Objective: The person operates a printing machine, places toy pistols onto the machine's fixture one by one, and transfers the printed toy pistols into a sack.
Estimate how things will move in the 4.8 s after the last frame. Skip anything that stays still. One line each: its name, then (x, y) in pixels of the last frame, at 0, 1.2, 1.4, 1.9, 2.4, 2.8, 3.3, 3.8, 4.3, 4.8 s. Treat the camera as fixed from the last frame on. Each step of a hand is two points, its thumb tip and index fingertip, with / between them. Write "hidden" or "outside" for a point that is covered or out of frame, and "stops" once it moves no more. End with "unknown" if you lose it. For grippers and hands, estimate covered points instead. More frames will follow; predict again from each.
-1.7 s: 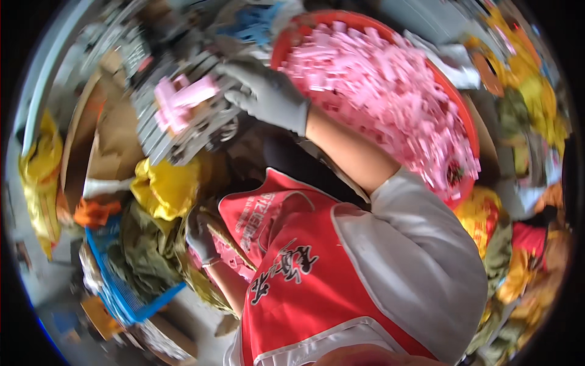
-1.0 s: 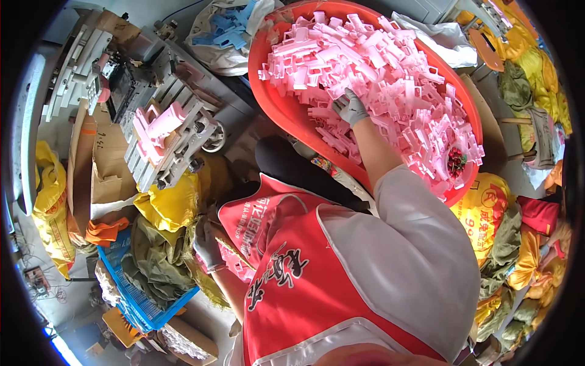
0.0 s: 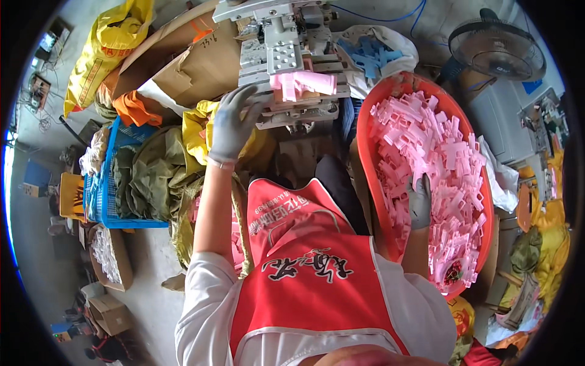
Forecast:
pink toy pistol: (420, 167) (298, 76) (298, 77) (298, 77) (298, 77) (298, 77) (298, 77) (283, 76) (201, 195) hidden
pink toy pistol: hidden hidden hidden hidden hidden hidden (408, 167) (383, 97) (296, 72) (294, 73)
left hand: (258, 106)/(253, 88) (197, 210)/(191, 208) (207, 208)/(202, 203) (232, 195)/(231, 189) (232, 200)/(230, 195) (247, 184)/(246, 178) (249, 112)/(248, 99) (262, 95)/(257, 76) (196, 212)/(190, 206) (228, 186)/(227, 179)
right hand: (422, 178)/(422, 169) (325, 100)/(321, 75) (346, 143)/(351, 124) (415, 150)/(432, 141) (419, 193)/(420, 175) (410, 198)/(416, 180) (402, 186)/(414, 170) (385, 127)/(394, 102) (322, 86)/(306, 68) (327, 87)/(301, 70)

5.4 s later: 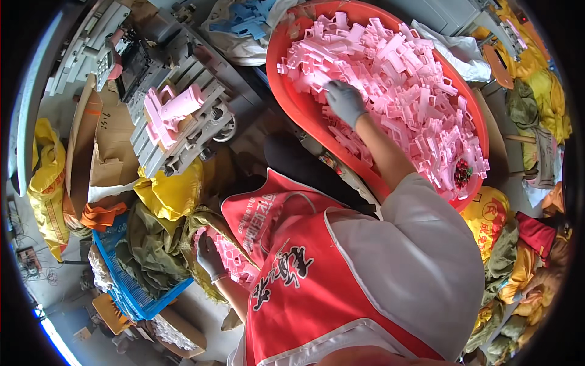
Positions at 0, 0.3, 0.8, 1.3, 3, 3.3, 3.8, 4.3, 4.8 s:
pink toy pistol: hidden hidden hidden (381, 104) (168, 114) stops
pink toy pistol: hidden hidden hidden hidden hidden hidden (313, 72) (345, 120) (329, 91)
left hand: (206, 238)/(203, 232) (211, 225)/(208, 218) (214, 232)/(211, 226) (200, 214)/(196, 207) (208, 229)/(205, 222) (214, 221)/(212, 215) (227, 235)/(224, 229) (224, 217)/(221, 210) (158, 155)/(146, 143)
right hand: (325, 94)/(322, 85) (343, 105)/(333, 100) (368, 120)/(361, 111) (391, 129)/(386, 108) (264, 118)/(253, 100) (329, 78)/(326, 66) (334, 74)/(321, 59) (360, 132)/(358, 113) (347, 110)/(342, 94)

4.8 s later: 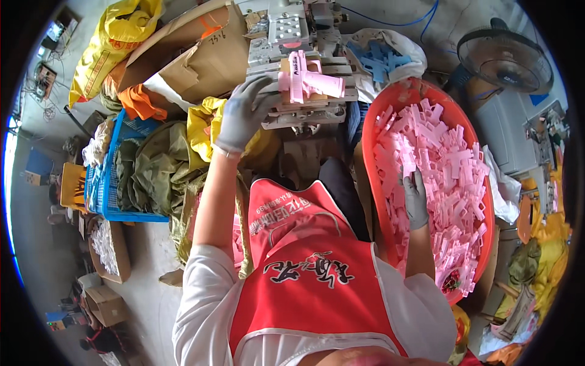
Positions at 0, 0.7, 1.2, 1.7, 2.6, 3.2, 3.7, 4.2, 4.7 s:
pink toy pistol: (307, 80) (222, 146) hidden hidden hidden hidden hidden hidden hidden
pink toy pistol: (405, 156) (313, 74) (306, 79) (306, 79) (306, 79) (305, 76) (208, 175) hidden hidden
pink toy pistol: hidden hidden hidden hidden (381, 173) (398, 143) (310, 73) (305, 79) (305, 79)
left hand: (270, 98)/(268, 81) (213, 168)/(204, 156) (219, 204)/(217, 198) (248, 189)/(247, 182) (250, 157)/(250, 147) (281, 88)/(278, 70) (197, 192)/(191, 183) (230, 188)/(230, 180) (235, 192)/(235, 185)
right hand: (407, 178)/(410, 164) (339, 94)/(333, 71) (348, 151)/(350, 135) (397, 180)/(403, 170) (380, 187)/(383, 173) (402, 165)/(403, 153) (334, 90)/(328, 69) (359, 91)/(357, 70) (390, 163)/(400, 152)

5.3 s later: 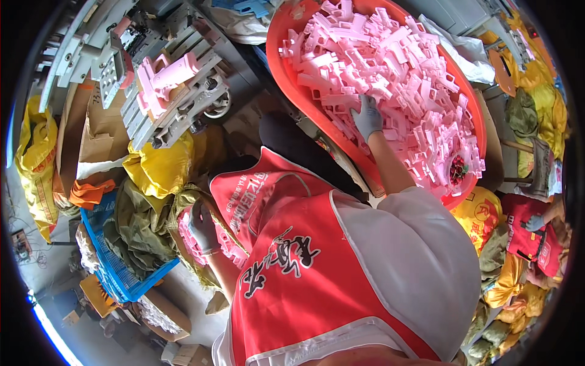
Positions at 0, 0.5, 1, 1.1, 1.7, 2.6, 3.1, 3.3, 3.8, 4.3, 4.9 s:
pink toy pistol: (162, 81) (162, 81) (162, 81) (162, 81) (135, 149) hidden hidden hidden hidden hidden hidden
pink toy pistol: hidden (335, 110) (345, 103) (352, 106) (256, 38) (164, 80) (164, 80) (164, 80) (164, 80) (164, 80) (140, 124)
pink toy pistol: hidden hidden hidden hidden hidden hidden hidden hidden (357, 105) (361, 100) (239, 47)
left hand: (201, 206)/(198, 199) (198, 205)/(195, 198) (149, 153)/(144, 143) (148, 124)/(139, 111) (144, 177)/(130, 171) (191, 210)/(188, 204) (202, 204)/(200, 198) (206, 210)/(203, 203) (204, 189)/(201, 182) (151, 151)/(145, 140) (143, 151)/(128, 144)
right hand: (352, 109)/(362, 95) (345, 126)/(340, 106) (355, 115)/(350, 103) (361, 114)/(357, 105) (283, 60)/(272, 34) (310, 52)/(306, 42) (309, 80)/(308, 78) (311, 82)/(307, 80) (375, 109)/(369, 97) (381, 110)/(374, 95) (292, 52)/(280, 33)

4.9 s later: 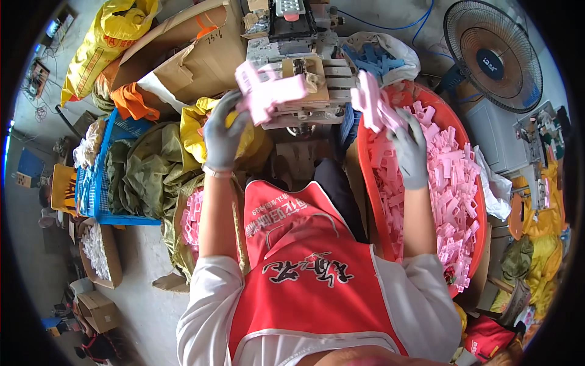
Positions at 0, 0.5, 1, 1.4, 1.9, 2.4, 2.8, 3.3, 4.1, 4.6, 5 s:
pink toy pistol: (375, 103) (309, 76) (310, 82) (310, 82) (310, 82) (310, 82) (307, 73) (201, 180) hidden hidden hidden
pink toy pistol: hidden hidden hidden hidden (398, 177) (412, 166) (406, 137) (310, 76) (308, 82) stops
pink toy pistol: hidden hidden hidden hidden hidden hidden hidden hidden hidden (378, 176) (388, 168)
left hand: (246, 113)/(239, 97) (199, 209)/(198, 203) (229, 187)/(230, 180) (231, 194)/(231, 190) (243, 186)/(243, 179) (259, 120)/(258, 106) (281, 87)/(278, 68) (193, 197)/(188, 191) (188, 225)/(187, 223) (217, 195)/(216, 189) (232, 147)/(233, 139)
right hand: (398, 129)/(397, 112) (336, 88)/(331, 75) (389, 125)/(391, 117) (371, 162)/(380, 153) (397, 193)/(402, 184) (408, 183)/(415, 174) (407, 164)/(412, 149) (339, 91)/(330, 70) (416, 161)/(417, 155) (383, 189)/(386, 179) (394, 180)/(391, 174)

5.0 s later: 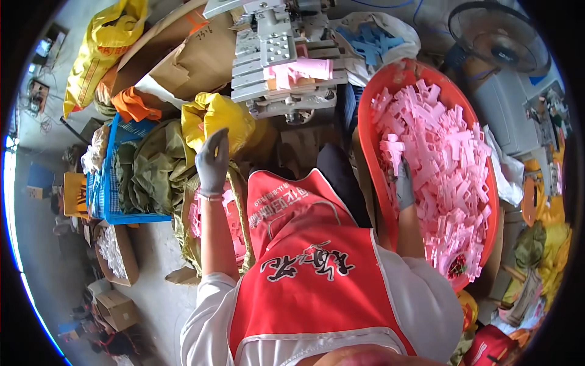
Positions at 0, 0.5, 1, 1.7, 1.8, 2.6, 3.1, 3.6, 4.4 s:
pink toy pistol: (293, 70) (295, 66) (227, 120) hidden hidden hidden hidden hidden hidden
pink toy pistol: (393, 150) (395, 145) (322, 62) (287, 63) (294, 66) (294, 66) (294, 66) (294, 66) (202, 196)
pink toy pistol: hidden hidden hidden hidden hidden hidden hidden (431, 129) (297, 59)
left hand: (224, 140)/(225, 131) (272, 77)/(269, 57) (214, 145)/(207, 134) (213, 190)/(212, 183) (217, 188)/(216, 181) (236, 185)/(236, 177) (234, 162)/(233, 153) (262, 85)/(259, 67) (188, 209)/(183, 204)
right hand: (399, 163)/(396, 157) (400, 162)/(398, 151) (348, 86)/(344, 63) (317, 101)/(317, 71) (328, 134)/(331, 113) (411, 142)/(419, 122) (446, 152)/(442, 147) (440, 147)/(443, 134) (325, 71)/(319, 56)

